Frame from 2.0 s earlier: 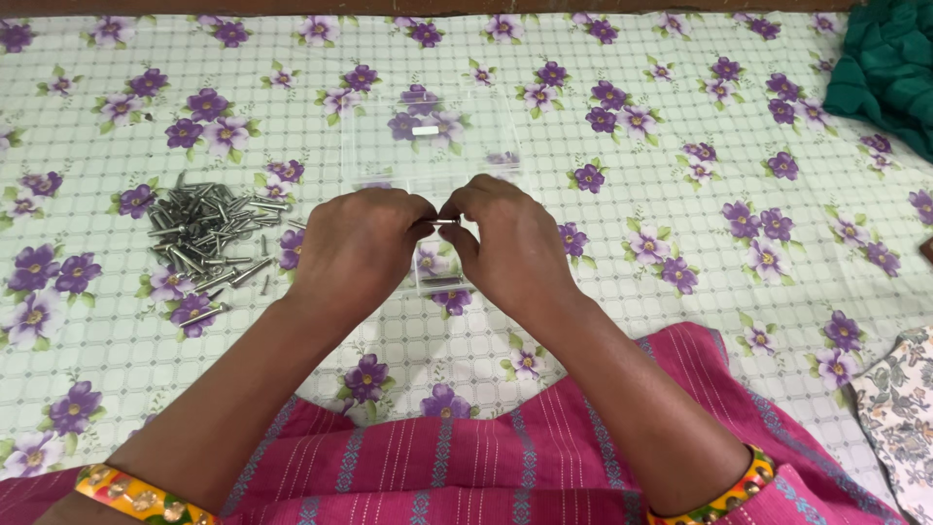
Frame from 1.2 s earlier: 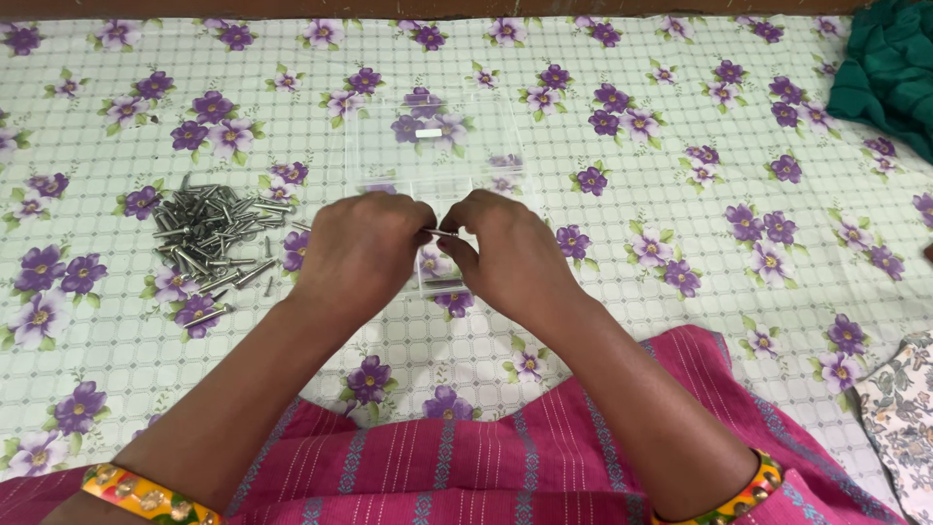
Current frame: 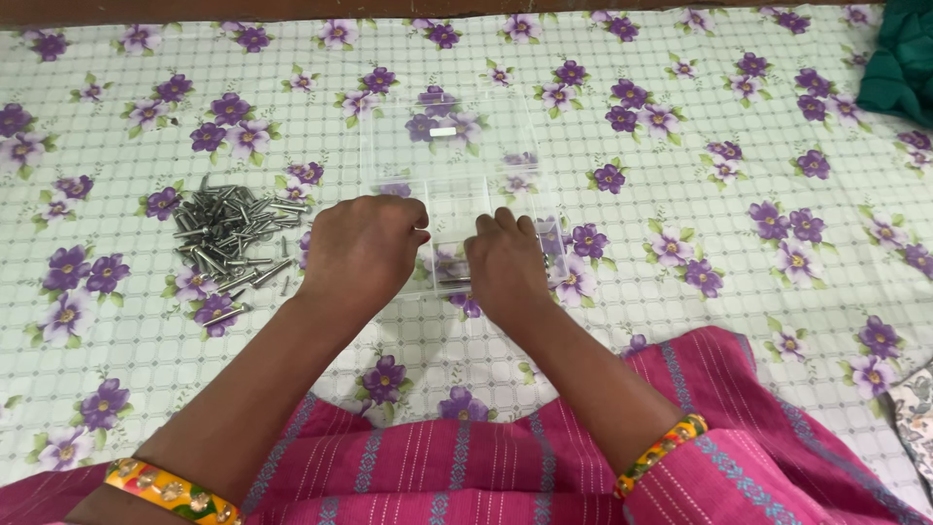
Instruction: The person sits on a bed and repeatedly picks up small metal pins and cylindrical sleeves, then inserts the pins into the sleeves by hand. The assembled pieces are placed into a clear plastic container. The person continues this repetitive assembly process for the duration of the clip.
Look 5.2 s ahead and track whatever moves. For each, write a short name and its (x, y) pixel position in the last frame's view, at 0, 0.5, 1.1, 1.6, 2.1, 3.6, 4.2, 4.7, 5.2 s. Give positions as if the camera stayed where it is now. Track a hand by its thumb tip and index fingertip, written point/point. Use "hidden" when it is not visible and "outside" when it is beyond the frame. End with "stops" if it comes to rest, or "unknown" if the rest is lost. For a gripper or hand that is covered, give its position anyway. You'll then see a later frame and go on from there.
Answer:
silver metal bolt: (452, 255) (455, 275) (454, 286) (449, 274) stops
silver metal bolt: hidden hidden hidden hidden hidden (518, 182) (508, 192) (484, 197) (443, 201)
left hand: (423, 236)/(417, 234) (410, 228)/(396, 216) (117, 185)/(127, 176) (195, 257)/(177, 246) (196, 205)/(178, 210) (433, 288)/(469, 278) (436, 246)/(447, 229) (426, 198)/(433, 153) (430, 204)/(429, 200)
right hand: (482, 259)/(482, 264) (477, 271)/(468, 277) (487, 271)/(481, 280) (468, 272)/(459, 257) (498, 247)/(491, 236) (541, 167)/(530, 159) (524, 180)/(514, 174) (494, 206)/(490, 185) (466, 211)/(458, 191)

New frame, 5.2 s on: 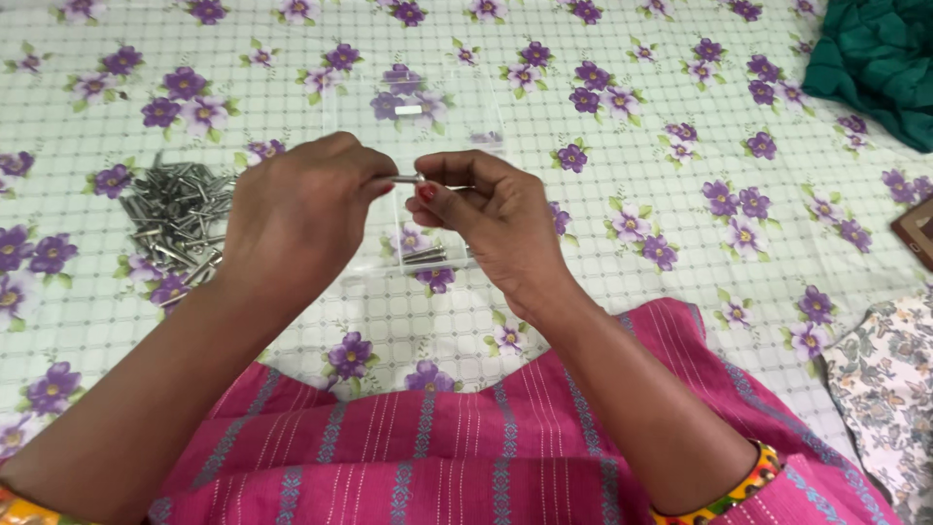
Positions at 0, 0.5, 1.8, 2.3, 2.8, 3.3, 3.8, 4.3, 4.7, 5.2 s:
silver metal bolt: (402, 178) (406, 189) (413, 174) (417, 182) (417, 171) (416, 179) (413, 182) (414, 184) (417, 182) (419, 191)
left hand: (389, 181)/(388, 177) (408, 193)/(407, 184) (403, 178)/(409, 164) (410, 186)/(411, 175) (403, 177)/(403, 162) (399, 180)/(410, 163) (398, 185)/(403, 172) (399, 187)/(405, 174) (402, 184)/(402, 173) (405, 192)/(406, 178)
right hand: (427, 189)/(419, 168) (433, 185)/(422, 189) (427, 181)/(420, 170) (434, 171)/(429, 159) (439, 171)/(422, 178) (442, 171)/(421, 185) (441, 168)/(423, 176) (437, 175)/(429, 170) (442, 171)/(430, 172) (433, 180)/(425, 185)

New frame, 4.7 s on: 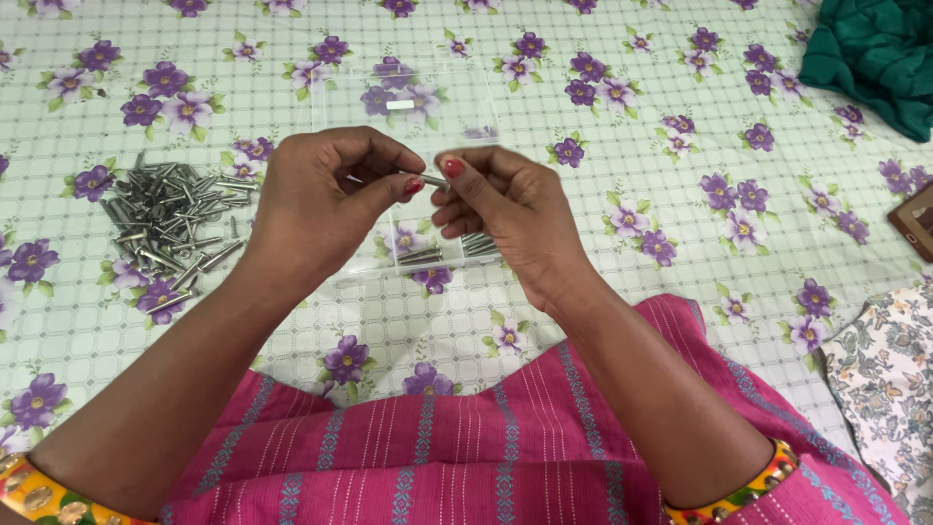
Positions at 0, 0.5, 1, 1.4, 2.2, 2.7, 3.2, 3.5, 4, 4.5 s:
silver metal bolt: (430, 179) (431, 189) (431, 184) (415, 191) (420, 190) (415, 187) (416, 189) (424, 190) (417, 191) (413, 192)
left hand: (414, 182)/(415, 170) (418, 190)/(418, 176) (420, 196)/(422, 183) (410, 201)/(403, 189) (415, 202)/(405, 189) (412, 197)/(404, 180) (415, 195)/(408, 183) (417, 201)/(412, 189) stops
right hand: (455, 169)/(441, 170) (446, 178)/(437, 182) (439, 188)/(434, 169) (439, 190)/(432, 186) (438, 193)/(435, 174) (433, 199)/(429, 171) (442, 188)/(435, 175) (437, 197)/(428, 175) (439, 190)/(429, 177) (443, 187)/(432, 191)

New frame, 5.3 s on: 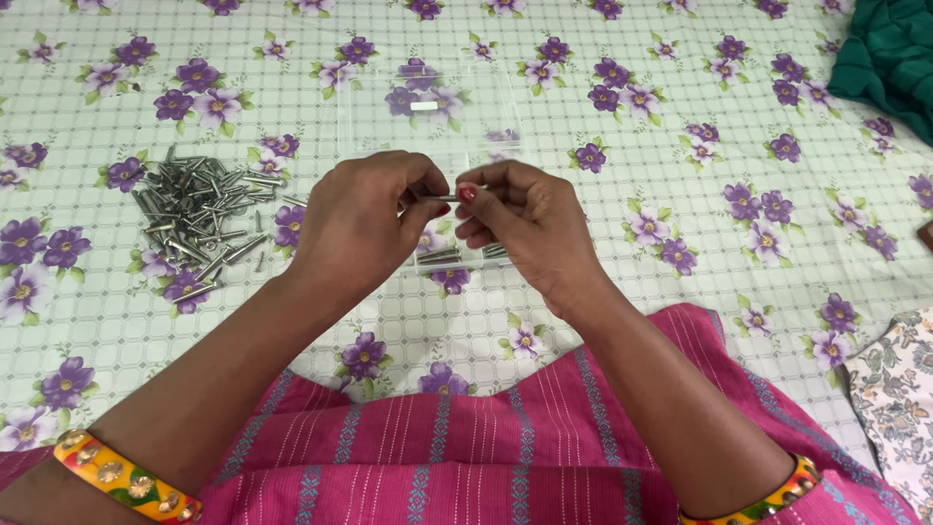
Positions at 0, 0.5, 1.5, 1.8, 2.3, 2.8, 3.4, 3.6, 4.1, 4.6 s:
silver metal bolt: (440, 198) (448, 195) (455, 189) (463, 190) (463, 184) (456, 188) (455, 186) stops
left hand: (441, 206)/(438, 195) (447, 201)/(440, 189) (440, 189)/(441, 179) (443, 193)/(442, 183) (443, 188)/(441, 176) (446, 190)/(445, 181) (443, 188)/(442, 176) stops
right hand: (469, 195)/(460, 192) (468, 197)/(464, 183) (474, 187)/(464, 190) (469, 198)/(468, 178) (471, 191)/(471, 175) (464, 190)/(462, 175) (473, 179)/(470, 171) (469, 184)/(460, 182) (469, 184)/(462, 179) (465, 189)/(462, 174)

